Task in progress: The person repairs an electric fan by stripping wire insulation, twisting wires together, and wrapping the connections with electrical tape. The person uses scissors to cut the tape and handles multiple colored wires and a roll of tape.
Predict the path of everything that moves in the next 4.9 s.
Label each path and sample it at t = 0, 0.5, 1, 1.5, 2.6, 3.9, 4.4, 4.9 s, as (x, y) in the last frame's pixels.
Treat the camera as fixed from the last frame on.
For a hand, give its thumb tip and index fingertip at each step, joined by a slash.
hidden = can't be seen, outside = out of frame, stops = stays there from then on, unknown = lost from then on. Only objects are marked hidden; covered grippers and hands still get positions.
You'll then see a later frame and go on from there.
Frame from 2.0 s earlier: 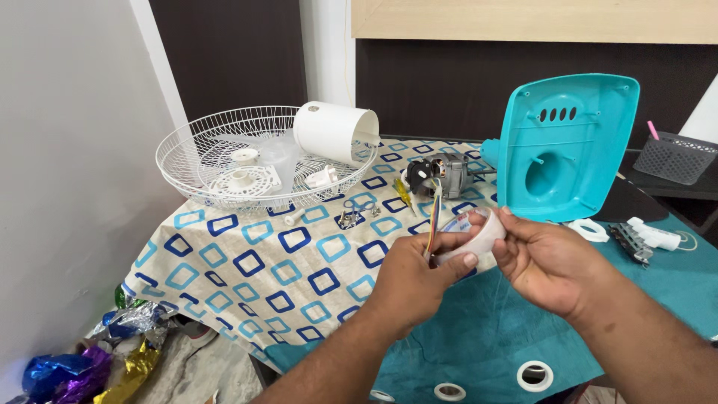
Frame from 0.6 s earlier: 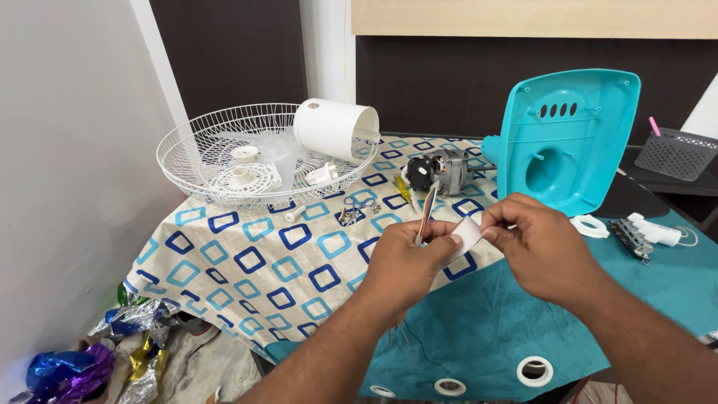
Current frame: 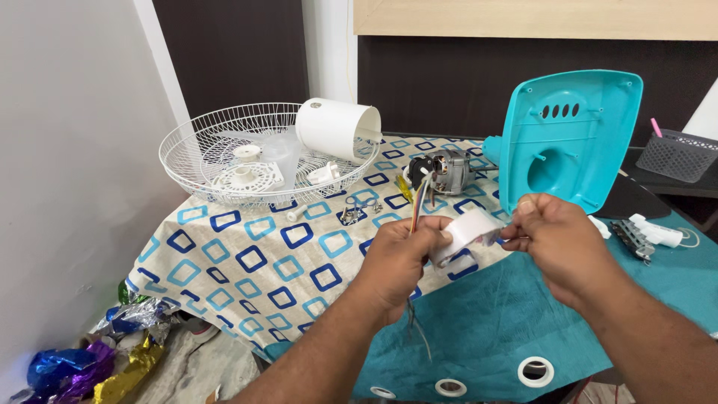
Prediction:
roll of white tape: (467, 235) (467, 245) (467, 255) (465, 239) (469, 228) (473, 228) (471, 229) (476, 250)
bundle of colored wires: (414, 224) (414, 225) (425, 234) (417, 226) (428, 230) (438, 216) (450, 220) (448, 225)
left hand: (443, 238)/(460, 234) (439, 244)/(450, 244) (470, 242)/(467, 250) (452, 220)/(451, 245) (451, 218)/(461, 234) (466, 239)/(448, 229) (469, 236)/(452, 239) (464, 236)/(453, 243)
right hand: (520, 203)/(508, 221) (527, 190)/(514, 204) (516, 204)/(522, 211) (531, 200)/(521, 220) (491, 227)/(479, 242) (489, 227)/(468, 241) (485, 227)/(464, 242) (489, 223)/(473, 241)

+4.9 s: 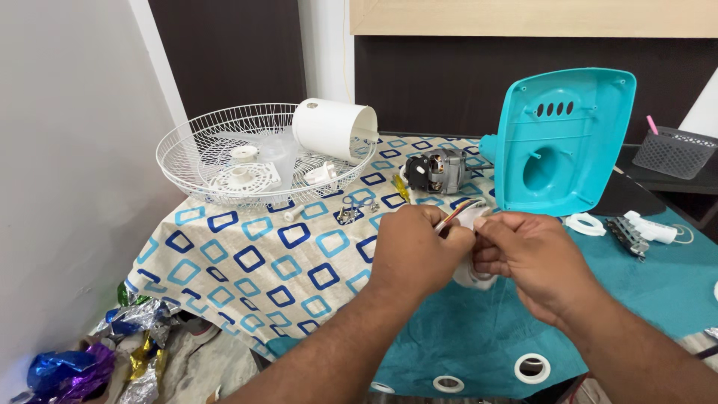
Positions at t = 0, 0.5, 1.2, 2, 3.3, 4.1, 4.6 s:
roll of white tape: (472, 247) (466, 249) (466, 255) (469, 243) (467, 244) (464, 255) (469, 228)
bundle of colored wires: (444, 222) (433, 218) (447, 215) (445, 219) (463, 216) (416, 200) (433, 216)
left hand: (460, 232)/(449, 240) (464, 239)/(448, 236) (468, 239)/(448, 241) (463, 228)/(460, 227) (471, 233)/(445, 238) (448, 198)/(427, 192) (462, 215)/(461, 235)
right hand: (485, 220)/(469, 237) (483, 225)/(467, 237) (478, 226)/(467, 238) (483, 221)/(472, 234) (474, 225)/(464, 234) (479, 230)/(455, 230) (476, 243)/(480, 223)

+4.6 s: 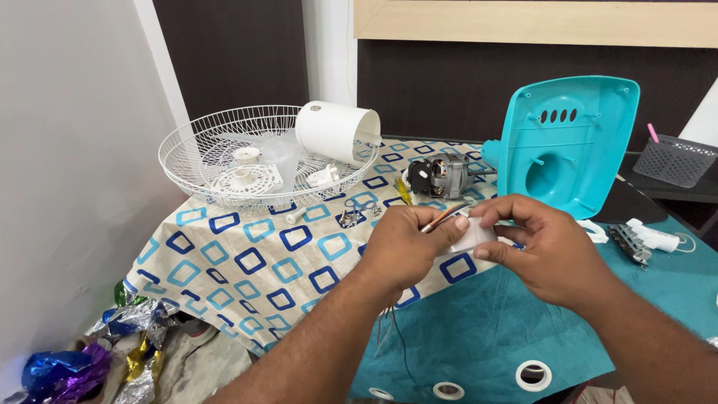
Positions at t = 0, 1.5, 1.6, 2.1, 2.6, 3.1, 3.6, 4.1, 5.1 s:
roll of white tape: (471, 235) (471, 240) (471, 239) (475, 241) (472, 240) (470, 241) (471, 244) (464, 264) (456, 287)
bundle of colored wires: (435, 222) (439, 232) (439, 231) (439, 232) (441, 228) (441, 230) (445, 231) (451, 233) (449, 237)
left hand: (464, 222)/(463, 241) (468, 248)/(466, 251) (468, 247)/(468, 250) (463, 238)/(467, 248) (458, 245)/(465, 250) (462, 245)/(468, 249) (460, 243)/(467, 252) (459, 246)/(466, 257) (456, 255)/(452, 269)
right hand: (479, 250)/(482, 230) (478, 253)/(480, 230) (477, 254)/(478, 229) (463, 260)/(474, 232) (467, 257)/(474, 229) (467, 260)/(474, 235) (470, 256)/(485, 237) (474, 245)/(476, 241) (474, 260)/(470, 259)

